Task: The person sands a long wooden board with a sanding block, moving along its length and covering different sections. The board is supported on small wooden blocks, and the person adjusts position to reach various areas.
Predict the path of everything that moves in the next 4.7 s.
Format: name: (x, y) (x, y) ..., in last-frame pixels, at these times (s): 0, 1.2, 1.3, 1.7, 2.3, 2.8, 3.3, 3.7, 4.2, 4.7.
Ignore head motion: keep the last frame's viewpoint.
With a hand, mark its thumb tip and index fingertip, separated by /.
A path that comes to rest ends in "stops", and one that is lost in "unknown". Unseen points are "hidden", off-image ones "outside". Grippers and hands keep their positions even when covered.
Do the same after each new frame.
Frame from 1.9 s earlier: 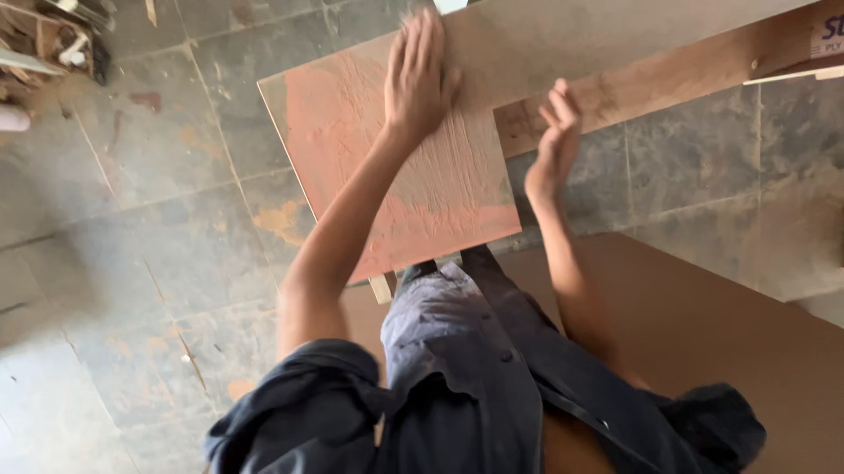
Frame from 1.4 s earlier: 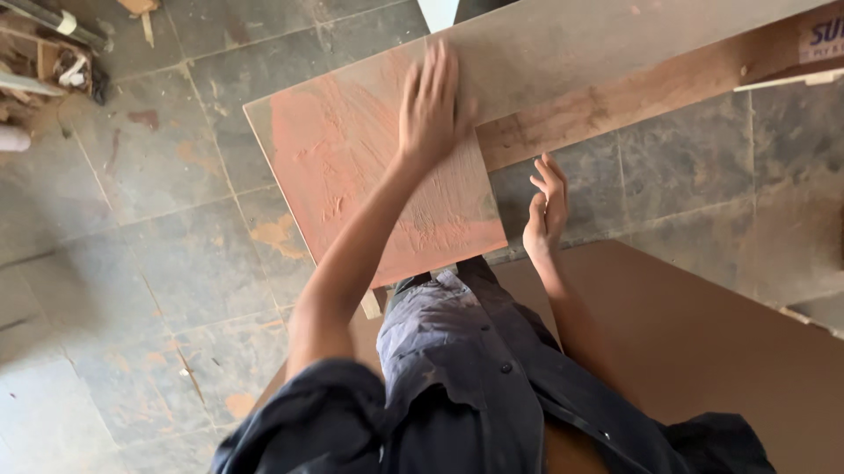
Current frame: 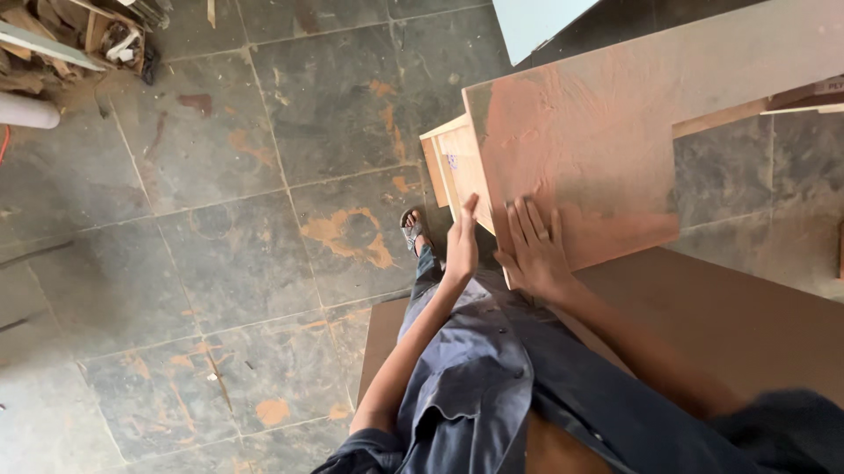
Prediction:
small dark sanding block: (530, 221) (504, 236) (503, 222) (493, 213) (492, 184) (489, 174) (485, 173) (484, 158) (473, 169) (492, 206)
left hand: (460, 213)/(469, 199) (457, 175)/(487, 141) (457, 175)/(486, 140) (454, 173)/(485, 138) (443, 159)/(480, 135) (441, 145)/(479, 126) (438, 145)/(477, 126) (440, 144)/(477, 126) (452, 133)/(486, 123) (446, 131)/(482, 117)
right hand: (491, 237)/(509, 186) (467, 215)/(516, 223) (464, 210)/(513, 216) (458, 185)/(508, 200) (453, 150)/(509, 161) (448, 142)/(501, 157) (446, 141)/(499, 158) (440, 135)/(496, 148) (450, 165)/(485, 170) (456, 183)/(505, 191)

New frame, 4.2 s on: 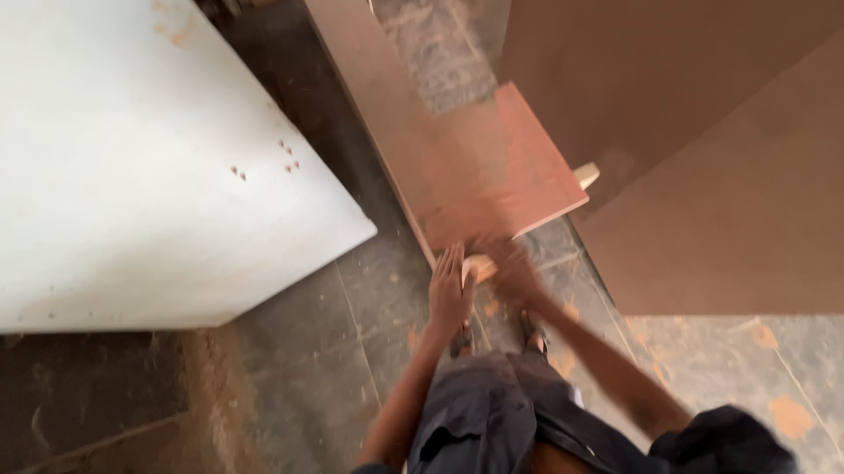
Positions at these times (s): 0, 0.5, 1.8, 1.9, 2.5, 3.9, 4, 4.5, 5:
small dark sanding block: (491, 250) (518, 229) (574, 202) (573, 202) (471, 229) (477, 215) (475, 213) (465, 228) (457, 236)
left hand: (474, 273)/(459, 249) (473, 278)/(456, 252) (492, 265)/(459, 241) (492, 264)/(458, 241) (481, 263)/(451, 244) (493, 245)/(470, 224) (502, 241)/(480, 218) (515, 236)/(497, 211) (512, 239)/(483, 221)
right hand: (490, 269)/(490, 241) (504, 261)/(504, 222) (541, 220)/(550, 195) (539, 218)/(548, 192) (477, 252)/(467, 227) (474, 234)/(469, 216) (490, 215)/(484, 206) (542, 193)/(544, 173) (556, 186)/(549, 171)

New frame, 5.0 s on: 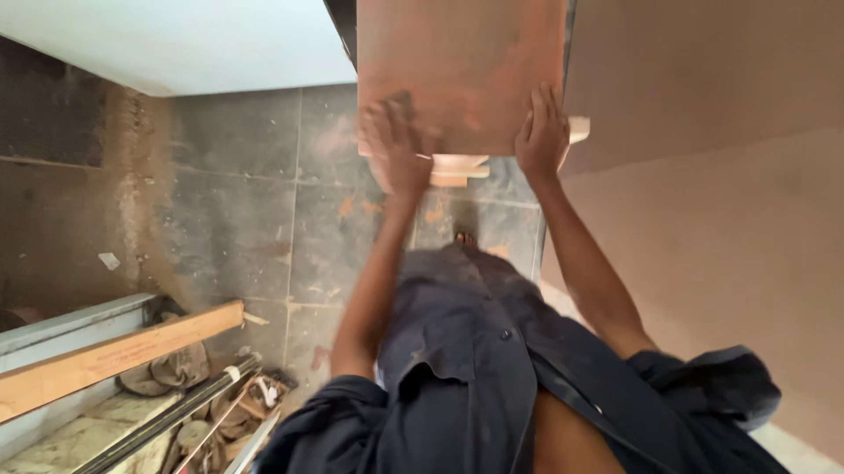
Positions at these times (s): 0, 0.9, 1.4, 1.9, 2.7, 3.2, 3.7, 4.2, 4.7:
small dark sanding block: (392, 115) (480, 121) (417, 111) (398, 95) (399, 96) (391, 78) (410, 82) (442, 95) (476, 109)
left hand: (451, 150)/(427, 113) (482, 154)/(459, 114) (460, 131)/(441, 92) (453, 122)/(430, 84) (447, 124)/(433, 86) (439, 112)/(428, 81) (449, 111)/(433, 79) (452, 127)/(449, 94) (466, 138)/(455, 97)

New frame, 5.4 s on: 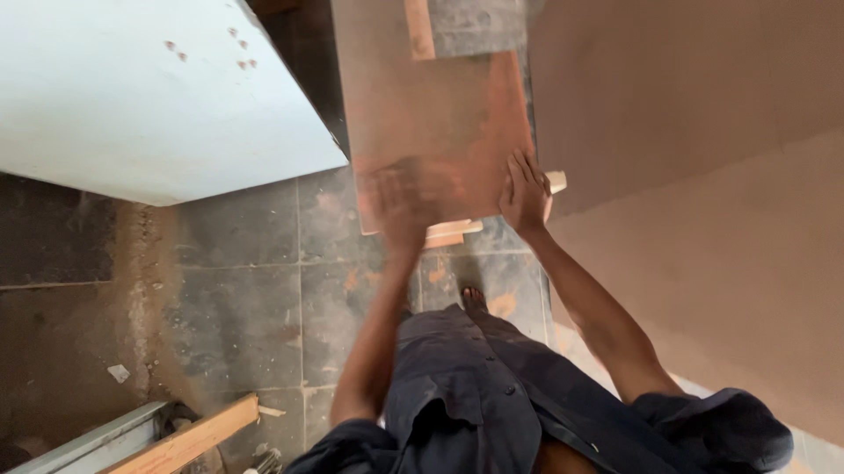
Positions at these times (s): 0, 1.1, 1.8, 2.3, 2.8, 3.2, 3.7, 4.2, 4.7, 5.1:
small dark sanding block: (393, 180) (393, 205) (375, 239) (368, 202) (393, 177) (394, 172) (405, 201) (398, 212) (398, 184) (389, 196)
left hand: (434, 201)/(411, 173) (431, 219)/(410, 191) (403, 245)/(374, 213) (396, 233)/(367, 202) (423, 216)/(398, 185) (434, 208)/(413, 174) (449, 215)/(420, 184) (443, 220)/(417, 188) (442, 204)/(414, 178) (440, 216)/(420, 189)
right hand: (512, 180)/(513, 161) (510, 177)/(513, 159) (509, 183)/(513, 166) (506, 178)/(511, 159) (506, 181)/(511, 160) (503, 185)/(507, 164) (470, 189)/(473, 168) (466, 190)/(470, 168) (468, 188)/(471, 168) (490, 182)/(487, 170)

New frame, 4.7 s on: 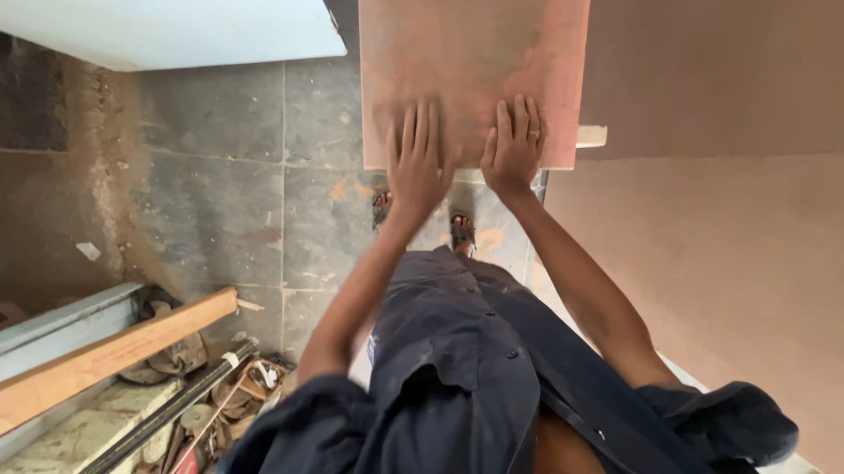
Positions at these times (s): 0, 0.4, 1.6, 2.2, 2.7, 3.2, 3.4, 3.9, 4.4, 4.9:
small dark sanding block: (411, 116) (397, 128) (421, 157) (549, 159) (541, 156) (459, 141) (494, 136) (507, 120) (435, 120) (377, 93)
left hand: (461, 149)/(432, 111) (455, 162)/(437, 125) (396, 189)/(376, 149) (423, 182)/(406, 137) (419, 181)/(406, 136) (416, 165)/(409, 126) (418, 153)/(411, 113) (412, 126)/(406, 89) (395, 127)/(384, 85) (342, 140)/(339, 115)
right hand: (493, 130)/(501, 105) (521, 127)/(521, 111) (429, 188)/(425, 150) (498, 188)/(511, 142) (479, 173)/(499, 130) (451, 171)/(471, 130) (451, 177)/(462, 128) (453, 137)/(481, 103) (423, 146)/(434, 108) (374, 132)/(377, 92)

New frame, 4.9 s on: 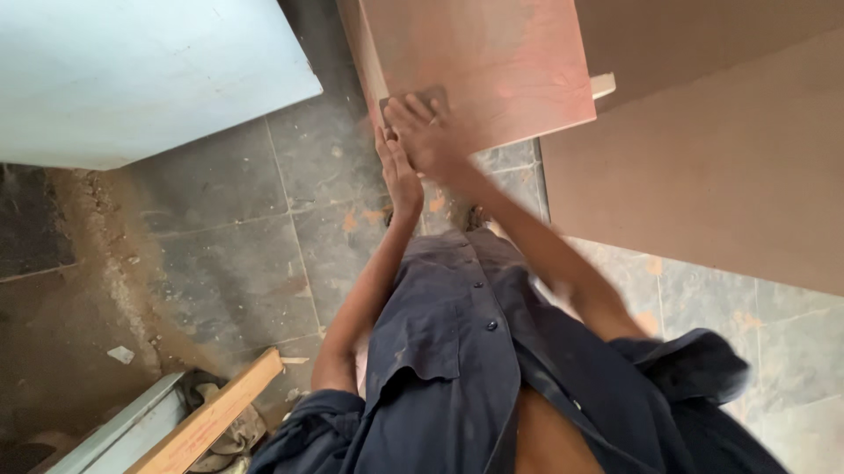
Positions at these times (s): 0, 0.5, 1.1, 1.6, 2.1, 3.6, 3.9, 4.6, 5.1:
small dark sanding block: (414, 108) (429, 104) (444, 129) (514, 106) (469, 135) (591, 33) (602, 108) hidden hidden
left hand: (394, 158)/(381, 139) (406, 174)/(391, 152) (421, 164)/(404, 139) (453, 180)/(434, 139) (465, 168)/(445, 130) (538, 100)/(526, 64) (539, 94)/(526, 57) stops
right hand: (419, 144)/(414, 107) (411, 154)/(409, 118) (435, 135)/(429, 107) (478, 136)/(480, 106) (470, 144)/(467, 115) (566, 57)/(580, 22) (574, 131)/(584, 88) unknown

